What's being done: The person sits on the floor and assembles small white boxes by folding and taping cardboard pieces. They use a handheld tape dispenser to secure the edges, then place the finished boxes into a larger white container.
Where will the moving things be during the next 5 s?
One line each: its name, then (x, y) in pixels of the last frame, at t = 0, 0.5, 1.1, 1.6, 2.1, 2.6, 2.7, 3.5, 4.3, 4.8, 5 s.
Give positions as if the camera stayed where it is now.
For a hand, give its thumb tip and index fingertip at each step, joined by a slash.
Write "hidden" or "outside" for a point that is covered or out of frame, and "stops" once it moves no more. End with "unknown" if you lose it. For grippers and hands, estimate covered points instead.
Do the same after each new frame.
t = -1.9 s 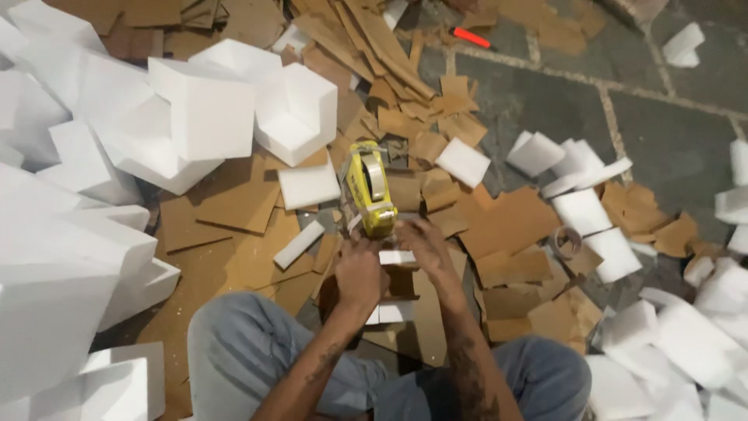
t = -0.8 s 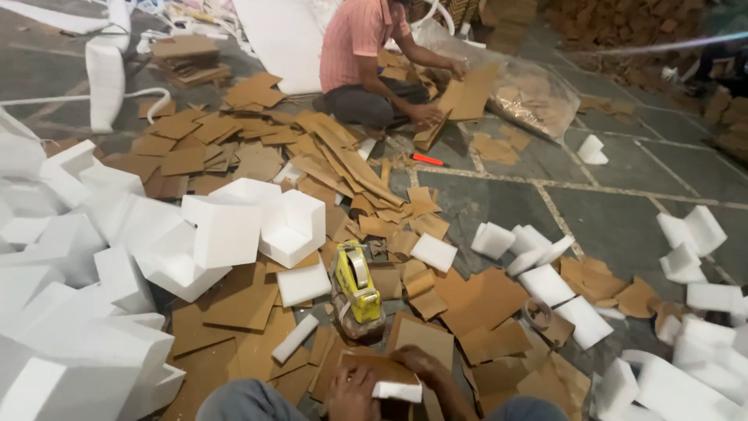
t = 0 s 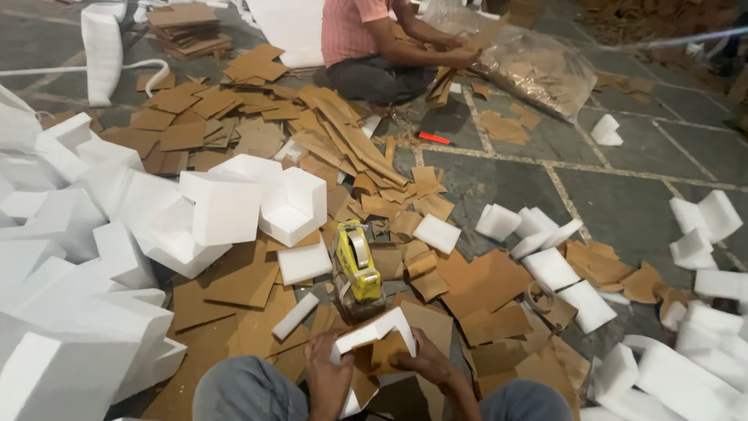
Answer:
white foam corner with brown cardboard cover: (374, 357) (375, 360) (371, 368) (373, 368) (368, 362) (373, 355) (372, 355) (371, 361) (369, 359) (380, 375) (386, 365)
left hand: (346, 357)/(340, 333) (346, 369)/(334, 352) (369, 362)/(365, 321) (354, 354)/(362, 323) (350, 350)/(358, 328) (353, 354)/(358, 324) (352, 354)/(357, 325) (351, 355)/(356, 329) (352, 355)/(354, 325) (349, 370)/(350, 335) (366, 370)/(351, 330)
right hand: (393, 358)/(396, 333) (400, 363)/(406, 331) (392, 374)/(384, 327) (393, 376)/(390, 326) (383, 359)/(378, 320) (362, 279)/(368, 287) (359, 276)/(363, 286) (386, 372)/(399, 375) (369, 313)/(369, 315) (414, 333)/(399, 340) (419, 370)/(416, 343)

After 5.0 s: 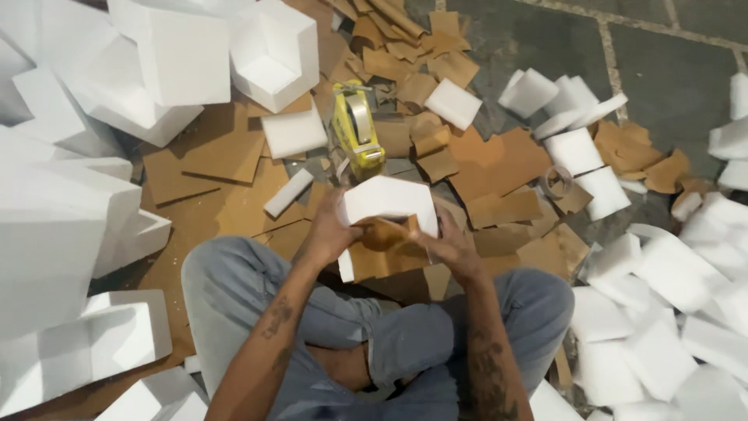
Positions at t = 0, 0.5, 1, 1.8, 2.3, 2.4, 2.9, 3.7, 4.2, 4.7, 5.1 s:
left hand: (365, 227)/(352, 187) (382, 236)/(376, 195) (364, 232)/(362, 194) (352, 216)/(356, 188) (346, 212)/(348, 187) (345, 209)/(347, 187) (345, 212)/(351, 188) (358, 217)/(358, 189) (347, 216)/(356, 179) (354, 215)/(356, 186) (358, 216)/(361, 191)
right hand: (420, 231)/(418, 207) (402, 247)/(433, 204) (393, 230)/(392, 197) (389, 160)/(388, 173) (371, 234)/(365, 239) (368, 233)/(366, 236) (369, 233)/(360, 236) (365, 169)/(373, 169) (367, 168)/(375, 178) (371, 169)/(378, 175) (381, 167)/(393, 163)

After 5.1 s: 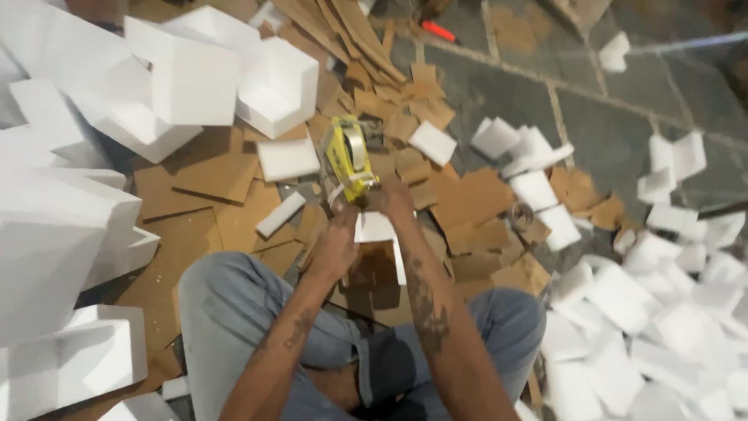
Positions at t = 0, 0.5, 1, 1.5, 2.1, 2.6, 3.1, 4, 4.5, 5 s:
white foam corner with brown cardboard cover: (376, 243) (377, 252) (395, 251) (389, 248) (368, 237) (374, 238) (374, 255) (362, 247) stops
left hand: (353, 236)/(358, 213) (356, 238)/(366, 216) (381, 260)/(390, 238) (392, 280)/(376, 250) (366, 235)/(357, 223) (366, 231)/(348, 215) (373, 236)/(336, 215) (351, 225)/(334, 215) stops
right hand: (371, 193)/(381, 190) (379, 212)/(393, 204) (423, 219)/(435, 230) (420, 261)/(415, 239) (383, 235)/(383, 206) (415, 216)/(390, 218) (406, 209)/(388, 218) (362, 174)/(362, 183) (362, 216)/(372, 233) (384, 214)/(385, 210)

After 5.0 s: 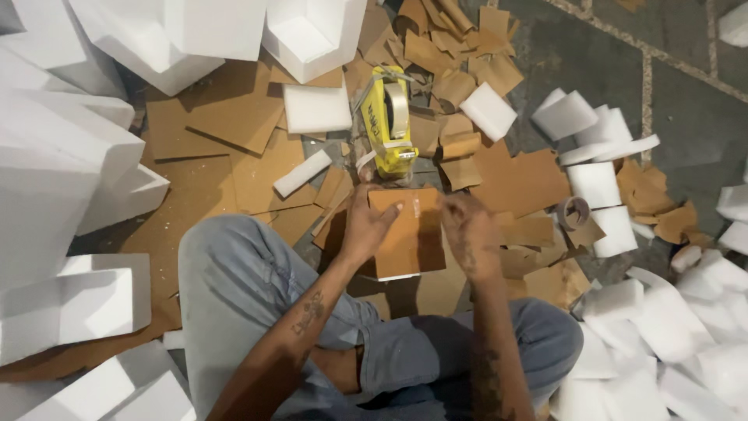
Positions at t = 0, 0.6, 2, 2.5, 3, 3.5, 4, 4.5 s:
white foam corner with brown cardboard cover: (408, 232) (400, 236) (411, 222) (365, 222) hidden hidden hidden hidden
white foam corner block: (41, 222) (41, 222) (41, 222) (41, 222) (41, 222) (9, 198) (330, 197) (326, 184)
notched tan cardboard sheet: (432, 290) (432, 290) hidden hidden hidden (416, 262) (388, 262) (401, 247)
left hand: (399, 207)/(381, 191) (399, 207)/(380, 191) (429, 277)/(429, 234) (370, 258)/(360, 235) (298, 253)/(269, 226) (34, 220)/outside (335, 223)/(294, 169) (335, 221)/(290, 179)
right hand: (440, 204)/(441, 199) (413, 195)/(401, 183) (431, 193)/(432, 194) (376, 205)/(377, 187) outside/(162, 386) (445, 252)/(447, 240) (404, 231)/(428, 203) (430, 194)/(436, 200)

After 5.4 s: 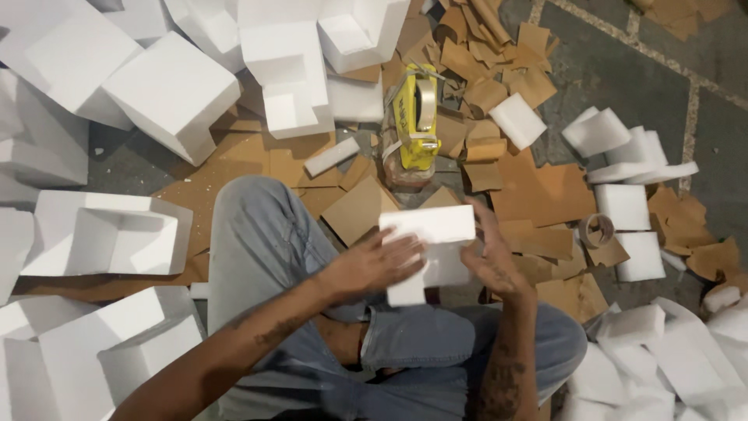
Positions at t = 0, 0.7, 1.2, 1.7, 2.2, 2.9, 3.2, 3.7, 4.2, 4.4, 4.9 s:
white foam corner block: (427, 248) (438, 246) (436, 239) (432, 229) (437, 228) (450, 226) (451, 222) (446, 219) (454, 225) (462, 228) (468, 242)
notched tan cardboard sheet: (380, 216) (396, 226) (403, 217) (405, 213) (408, 216) (420, 211) (428, 205) (440, 191) (454, 186) (467, 189) (458, 201)
left hand: (392, 267)/(421, 254) (369, 212)/(358, 186) (387, 199)/(375, 195) (386, 199)/(375, 200) (385, 203)/(372, 202) (392, 166)/(409, 185) (403, 184)/(420, 201) (429, 191)/(450, 205) (457, 236)/(427, 201) (458, 232)/(430, 205) (424, 223)/(412, 200)
right hand: (463, 248)/(470, 203) (463, 246)/(475, 217) (459, 241)/(479, 217) (452, 236)/(469, 211) (455, 237)/(470, 208) (458, 235)/(473, 203) (462, 232)/(475, 202) (459, 231)/(474, 201) (458, 230)/(472, 205) (457, 230)/(472, 204) (486, 204)/(482, 212)

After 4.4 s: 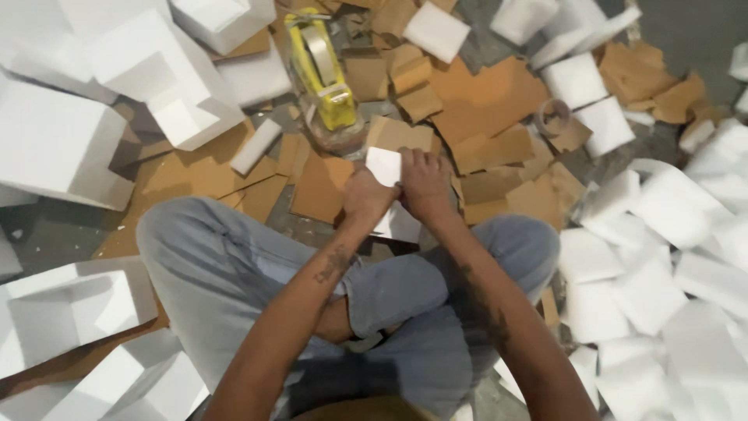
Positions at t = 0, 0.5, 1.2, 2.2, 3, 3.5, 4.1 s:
white foam corner block: (390, 189) (369, 202) (348, 219) (423, 348) (397, 354) (399, 241) (337, 184)
notched tan cardboard sheet: (395, 140) (395, 154) (400, 159) (440, 310) (414, 309) (388, 190) hidden
left hand: (400, 189)/(364, 171) (359, 194)/(340, 173) (321, 214)/(314, 185) (391, 371)/(390, 315) (387, 374)/(403, 303) (376, 243)/(363, 181) (335, 182)/(298, 143)
right hand: (398, 187)/(403, 155) (429, 144)/(431, 153) (436, 146)/(401, 152) (423, 286)/(382, 287) (437, 266)/(413, 262) (388, 184)/(378, 170) (360, 187)/(347, 144)

